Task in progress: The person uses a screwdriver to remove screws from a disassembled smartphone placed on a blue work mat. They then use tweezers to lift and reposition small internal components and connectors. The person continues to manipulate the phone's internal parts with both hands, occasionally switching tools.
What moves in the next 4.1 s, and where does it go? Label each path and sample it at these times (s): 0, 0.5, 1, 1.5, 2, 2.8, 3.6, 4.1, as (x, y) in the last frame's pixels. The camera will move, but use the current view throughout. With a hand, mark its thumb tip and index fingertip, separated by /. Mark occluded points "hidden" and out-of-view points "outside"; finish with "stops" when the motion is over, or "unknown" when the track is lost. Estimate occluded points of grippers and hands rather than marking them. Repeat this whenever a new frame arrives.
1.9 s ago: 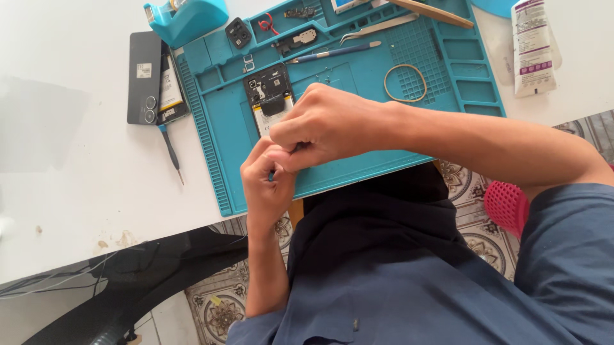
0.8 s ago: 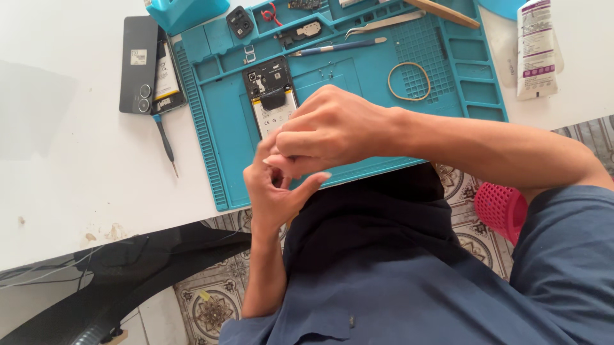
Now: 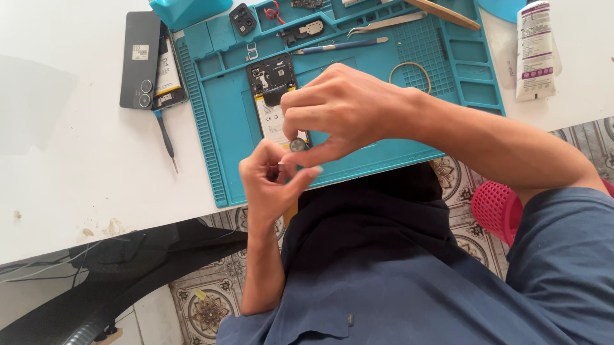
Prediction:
black precision screwdriver with round metal cap: (297, 147) (304, 121) (334, 27) (333, 22) (332, 19) (308, 75) (279, 132) (278, 137)
left hand: (316, 169)/(289, 165) (272, 150)/(268, 160) (325, 80)/(315, 54) (335, 62)/(329, 60) (331, 57)/(324, 56) (273, 89)/(272, 88) (290, 150)/(281, 141) (289, 153)/(277, 145)
right hand: (291, 159)/(303, 135) (295, 129)/(311, 106) (322, 7)/outside (310, 6)/outside outside (294, 62)/(313, 47) (277, 148)/(276, 127) (276, 155)/(275, 132)

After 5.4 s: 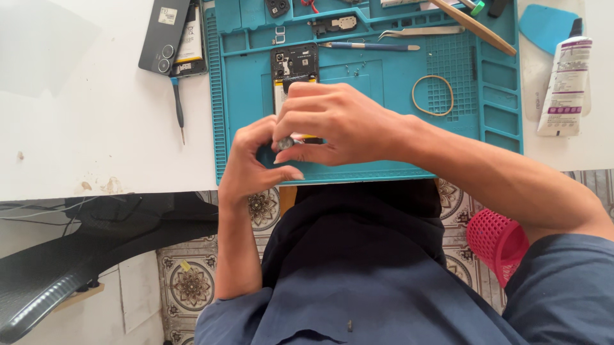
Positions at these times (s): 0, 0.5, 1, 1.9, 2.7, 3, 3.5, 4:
black precision screwdriver with round metal cap: (287, 144) (292, 149) (300, 131) (356, 15) (358, 9) (300, 88) (277, 132) (279, 130)
left hand: (308, 181)/(282, 148) (301, 180)/(279, 142) (303, 173)/(266, 159) (357, 59)/(352, 46) (331, 34)/(330, 24) (304, 109)/(299, 90) (286, 144)/(280, 130) (294, 146)/(285, 135)
right hand: (284, 163)/(284, 142) (286, 172)/(296, 141) (289, 146)/(302, 122) outside outside (296, 92)/(297, 68) (284, 142)/(259, 126) (287, 137)/(267, 125)

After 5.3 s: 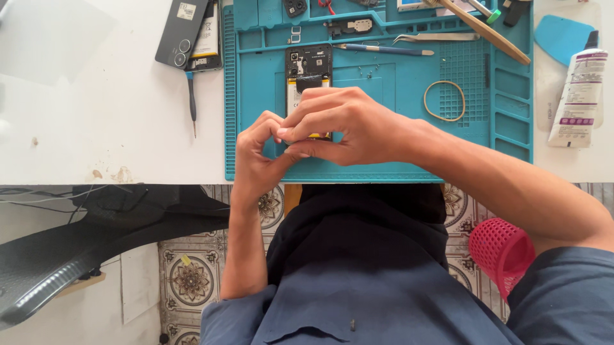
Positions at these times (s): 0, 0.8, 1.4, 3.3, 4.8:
black precision screwdriver with round metal cap: (286, 140) (287, 146) (289, 144) hidden (305, 117)
left hand: (311, 147)/(293, 137) (227, 159)/(265, 142) (267, 133)/(274, 150) (359, 56)/(353, 55) (315, 136)/(306, 126)

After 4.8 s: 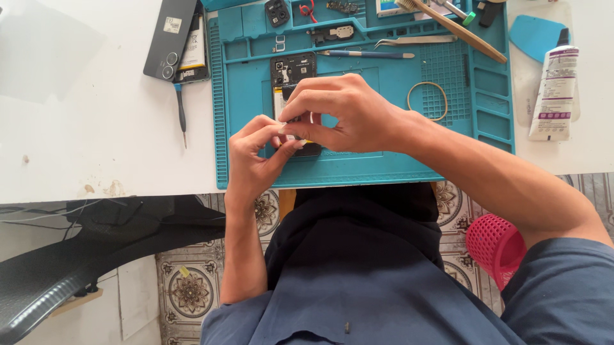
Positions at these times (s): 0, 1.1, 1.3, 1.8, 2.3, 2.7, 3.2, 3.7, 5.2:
black precision screwdriver with round metal cap: (293, 124) (282, 134) (280, 137) (288, 132) (288, 134) (289, 141) (290, 135) (287, 127) (287, 134)
left hand: (303, 141)/(295, 132) (305, 143)/(290, 136) (303, 144)/(291, 134) (295, 140)/(297, 126) (302, 142)/(303, 122) (304, 143)/(290, 140) (308, 146)/(291, 132) (303, 137)/(292, 134) (301, 141)/(296, 135)
right hand: (291, 131)/(283, 118) (289, 136)/(281, 127) (286, 141)/(277, 132) (282, 151)/(292, 132) (284, 150)/(281, 135) (284, 160)/(276, 144) (283, 155)/(281, 133) (293, 144)/(276, 138) (292, 147)/(297, 141)

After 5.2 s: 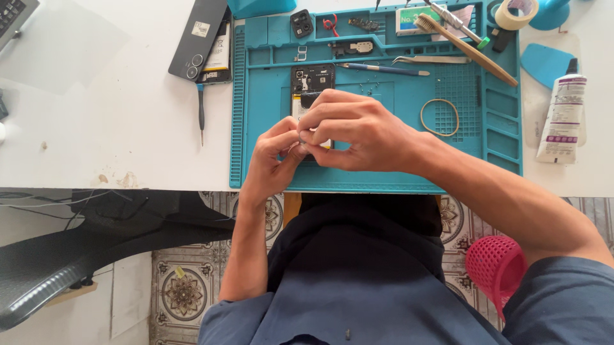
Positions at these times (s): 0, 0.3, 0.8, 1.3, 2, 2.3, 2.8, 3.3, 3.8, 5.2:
black precision screwdriver with round metal cap: (303, 140) (299, 148) (304, 140) (307, 137) (312, 134) (310, 131) (310, 130) (305, 141) (312, 131) (312, 135)
left hand: (314, 149)/(310, 142) (322, 152)/(305, 138) (322, 174)/(302, 148) (315, 172)/(286, 157) (258, 147)/(285, 154) (268, 136)/(289, 150) (321, 148)/(314, 126) (322, 148)/(306, 139) (314, 139)/(313, 133) (324, 147)/(306, 138)
right hand: (308, 152)/(314, 147) (306, 160)/(312, 154) (309, 152)/(315, 148) (311, 150)/(316, 146) (315, 137)/(323, 134) (312, 137)/(319, 132) (313, 140)/(319, 133) (309, 156)/(312, 144) (316, 142)/(299, 118) (309, 147)/(306, 124)

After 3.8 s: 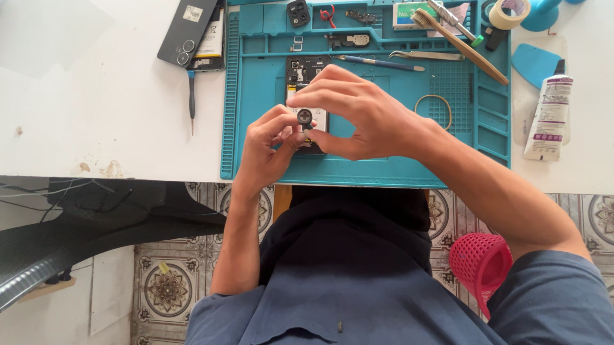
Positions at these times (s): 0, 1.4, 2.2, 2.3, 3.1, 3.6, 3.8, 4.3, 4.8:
black precision screwdriver with round metal cap: (305, 123) (306, 127) (306, 127) (305, 128) (310, 125) (311, 122) (312, 116) (320, 102) (322, 101)
left hand: (307, 132)/(306, 125) (317, 140)/(299, 131) (315, 142)/(286, 138) (315, 147)/(294, 130) (293, 127)/(289, 134) (288, 115)/(287, 133) (301, 130)/(296, 135) (310, 145)/(304, 143) (307, 140)/(303, 139)
right hand: (310, 134)/(293, 109) (302, 139)/(300, 115) (302, 139)/(299, 119) (301, 140)/(298, 119) (303, 128)/(307, 112) (302, 124)/(307, 108) (306, 115)/(312, 99) (312, 96)/(321, 80) (310, 97)/(321, 79)

